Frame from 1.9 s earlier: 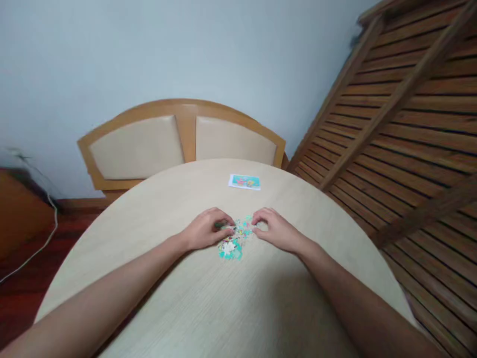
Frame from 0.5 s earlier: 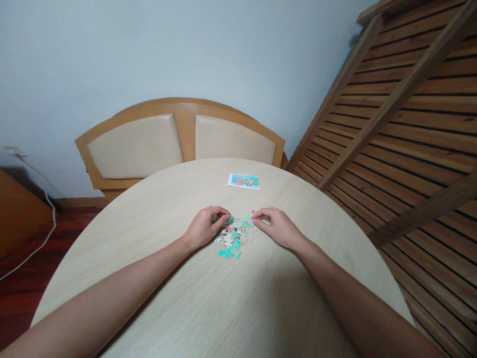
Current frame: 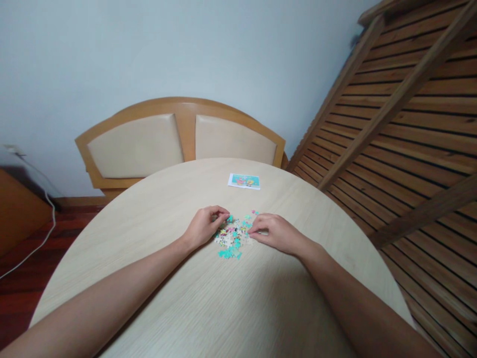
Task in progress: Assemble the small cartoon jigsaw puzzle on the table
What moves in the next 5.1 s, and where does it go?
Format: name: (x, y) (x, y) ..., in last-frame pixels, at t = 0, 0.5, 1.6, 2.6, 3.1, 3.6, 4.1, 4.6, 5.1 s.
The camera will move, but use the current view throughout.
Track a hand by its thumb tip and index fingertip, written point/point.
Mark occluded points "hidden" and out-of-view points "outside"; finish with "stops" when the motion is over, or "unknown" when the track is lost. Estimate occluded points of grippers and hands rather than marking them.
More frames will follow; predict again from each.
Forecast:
left hand: (229, 215)/(230, 218) (222, 210)/(222, 214) (215, 210)/(216, 213) (230, 245)/(233, 239) (236, 241)/(234, 240) (238, 233)/(236, 234) (230, 220)/(231, 220) (231, 224)/(232, 226) (233, 236)/(234, 232)
right hand: (250, 234)/(247, 237) (250, 241)/(248, 239) (249, 237)/(250, 240) (247, 240)/(245, 237) (245, 240)/(243, 236) (240, 232)/(241, 235) (250, 222)/(251, 224) (247, 228)/(245, 228) (245, 240)/(243, 233)

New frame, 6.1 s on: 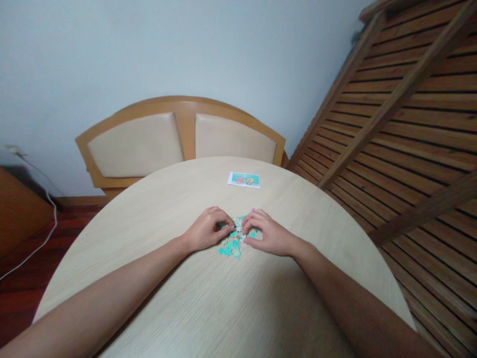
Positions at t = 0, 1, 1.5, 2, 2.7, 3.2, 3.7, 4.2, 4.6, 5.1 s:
right hand: (244, 241)/(246, 236) (251, 227)/(252, 229) (253, 227)/(248, 225) (240, 231)/(240, 231) (240, 232)/(237, 230) (245, 230)/(242, 232) (249, 228)/(249, 230) (246, 229)/(243, 227) (243, 233)/(241, 231) (242, 235)/(240, 235)

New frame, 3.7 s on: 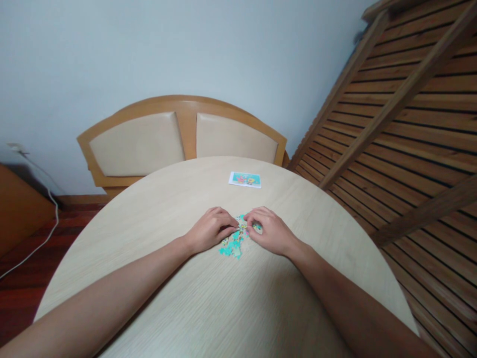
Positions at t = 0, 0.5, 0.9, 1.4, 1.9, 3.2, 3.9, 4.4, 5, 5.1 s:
left hand: (237, 231)/(240, 230) (234, 221)/(234, 225) (232, 231)/(233, 227) (232, 235)/(233, 230) (235, 234)/(231, 233) (214, 233)/(216, 222) (219, 225)/(224, 224) (219, 227)/(223, 221) (212, 218)/(214, 219) (212, 219)/(214, 220)
right hand: (250, 228)/(249, 230) (247, 229)/(244, 227) (244, 233)/(241, 230) (243, 235)/(240, 234) (240, 237)/(238, 233) (242, 232)/(243, 235) (237, 247)/(225, 231) (236, 252)/(226, 235) (238, 251)/(229, 236) (238, 251)/(230, 235)

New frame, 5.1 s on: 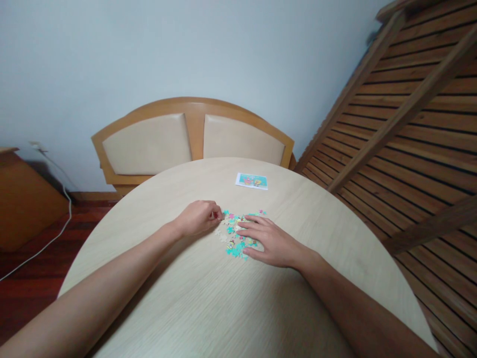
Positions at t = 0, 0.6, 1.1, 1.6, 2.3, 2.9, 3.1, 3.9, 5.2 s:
left hand: (219, 219)/(221, 220) (224, 221)/(226, 217) (223, 223)/(229, 219) (225, 225)/(228, 225) (228, 228)/(230, 227) (228, 225)/(228, 227) (227, 222)/(227, 226) (225, 222)/(226, 223) (238, 232)/(238, 234)
right hand: (244, 252)/(237, 236) (246, 251)/(240, 236) (245, 252)/(239, 236) (245, 251)/(237, 232) (246, 245)/(238, 229) (253, 250)/(252, 246) (253, 258)/(253, 251) (255, 252)/(256, 251) (245, 237)/(242, 233)

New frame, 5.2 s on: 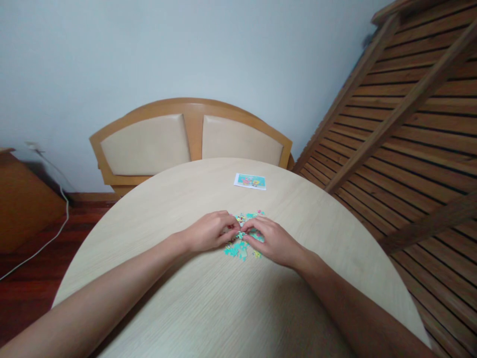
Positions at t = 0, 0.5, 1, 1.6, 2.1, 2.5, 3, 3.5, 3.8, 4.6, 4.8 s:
left hand: (237, 232)/(238, 235) (224, 221)/(229, 222) (225, 223)/(230, 221) (231, 224)/(235, 225) (225, 220)/(229, 221) (233, 228)/(235, 226) (234, 225)/(235, 227) (237, 228)/(238, 230) (235, 226)/(236, 226) (228, 229)/(228, 230) (228, 227)/(228, 229)
right hand: (244, 237)/(242, 233) (256, 225)/(252, 224) (258, 226)/(254, 227) (242, 243)/(233, 231) (244, 242)/(243, 239) (247, 238)/(243, 234) (246, 238)/(242, 235) (245, 235)/(244, 236) (247, 232)/(244, 232) (245, 235)/(240, 234) (243, 243)/(232, 237)

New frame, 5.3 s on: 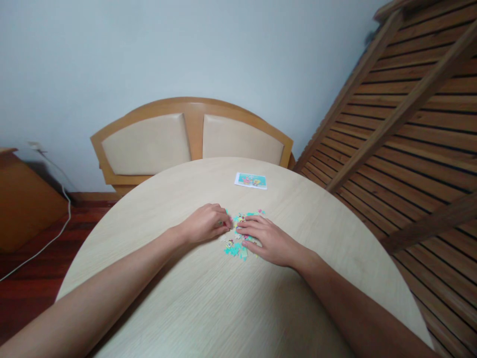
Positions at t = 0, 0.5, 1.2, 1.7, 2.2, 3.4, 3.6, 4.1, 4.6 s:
left hand: (231, 228)/(231, 231) (231, 231)/(232, 235) (237, 232)/(236, 235) (234, 231)/(233, 234) (217, 234)/(221, 229) (225, 230)/(226, 236) (226, 235)/(228, 235) (226, 240)/(231, 237) (231, 238)/(233, 239)
right hand: (243, 243)/(235, 235) (245, 240)/(239, 237) (242, 236)/(241, 236) (243, 242)/(235, 240) (243, 242)/(237, 241) (243, 257)/(238, 257) (242, 257)/(237, 255) (242, 252)/(239, 253) (250, 235)/(245, 234)

